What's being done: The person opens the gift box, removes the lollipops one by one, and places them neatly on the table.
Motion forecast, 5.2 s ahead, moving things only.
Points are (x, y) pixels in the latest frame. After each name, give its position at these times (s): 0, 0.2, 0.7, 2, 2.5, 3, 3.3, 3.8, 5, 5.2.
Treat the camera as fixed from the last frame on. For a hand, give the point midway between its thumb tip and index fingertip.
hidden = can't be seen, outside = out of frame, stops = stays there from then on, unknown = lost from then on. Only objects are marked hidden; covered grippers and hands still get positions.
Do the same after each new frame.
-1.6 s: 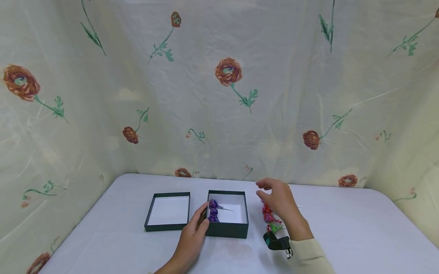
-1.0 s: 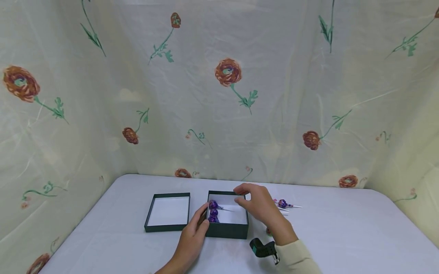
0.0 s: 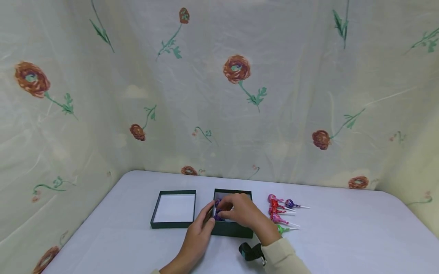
purple lollipop: (217, 217) hidden hidden (217, 217) (218, 215) (218, 211) (219, 207) (224, 201) (261, 193) (269, 193)
right hand: (223, 206) (223, 209) (223, 211) (223, 209) (223, 206) (224, 203) (225, 200) (229, 194) (262, 187) (269, 186)

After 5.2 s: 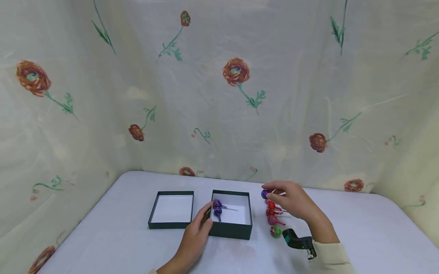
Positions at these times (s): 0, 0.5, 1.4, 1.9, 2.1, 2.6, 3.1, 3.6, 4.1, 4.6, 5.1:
purple lollipop: (266, 194) (283, 198) (288, 206) (289, 208) (289, 209) (290, 212) (290, 212) (289, 212) (289, 212) hidden hidden
right hand: (267, 188) (281, 192) (289, 202) (289, 204) (289, 205) (289, 208) (289, 207) (289, 207) (288, 205) (280, 200) (268, 194)

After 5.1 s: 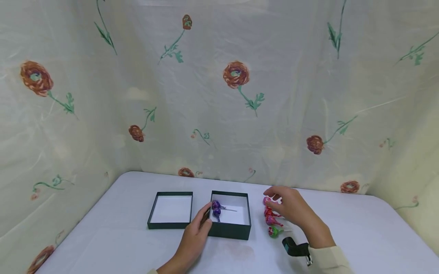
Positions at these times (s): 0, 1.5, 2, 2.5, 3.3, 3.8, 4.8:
right hand: (266, 195) (224, 196) (222, 201) (223, 205) stops

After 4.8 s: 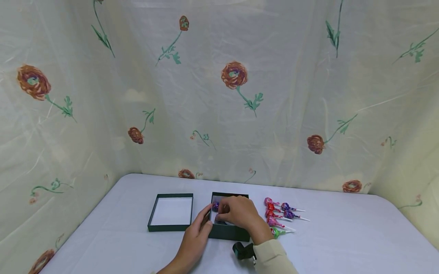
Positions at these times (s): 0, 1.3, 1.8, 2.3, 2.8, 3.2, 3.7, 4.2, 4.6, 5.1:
purple lollipop: (219, 218) (222, 212) (223, 203) (226, 197) (236, 193) (251, 194) (266, 200) (274, 203) (279, 205) (284, 207)
right hand: (224, 210) (224, 205) (224, 199) (228, 193) (239, 190) (252, 191) (265, 196) (273, 198) (277, 201) (282, 203)

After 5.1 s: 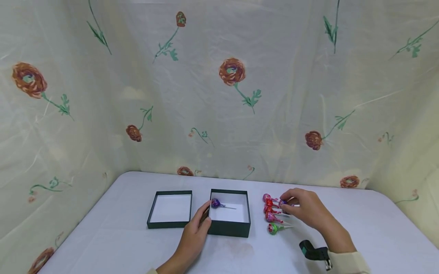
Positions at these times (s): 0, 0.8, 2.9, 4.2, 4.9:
purple lollipop: (283, 203) (291, 209) (289, 218) stops
right hand: (281, 199) (289, 205) (286, 214) (285, 210) (284, 206)

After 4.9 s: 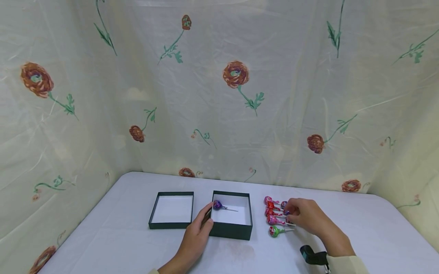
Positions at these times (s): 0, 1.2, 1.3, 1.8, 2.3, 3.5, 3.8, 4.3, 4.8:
right hand: (285, 209) (276, 204) (274, 204) (263, 199) (248, 191) (225, 194) (223, 194) (223, 198) (223, 200)

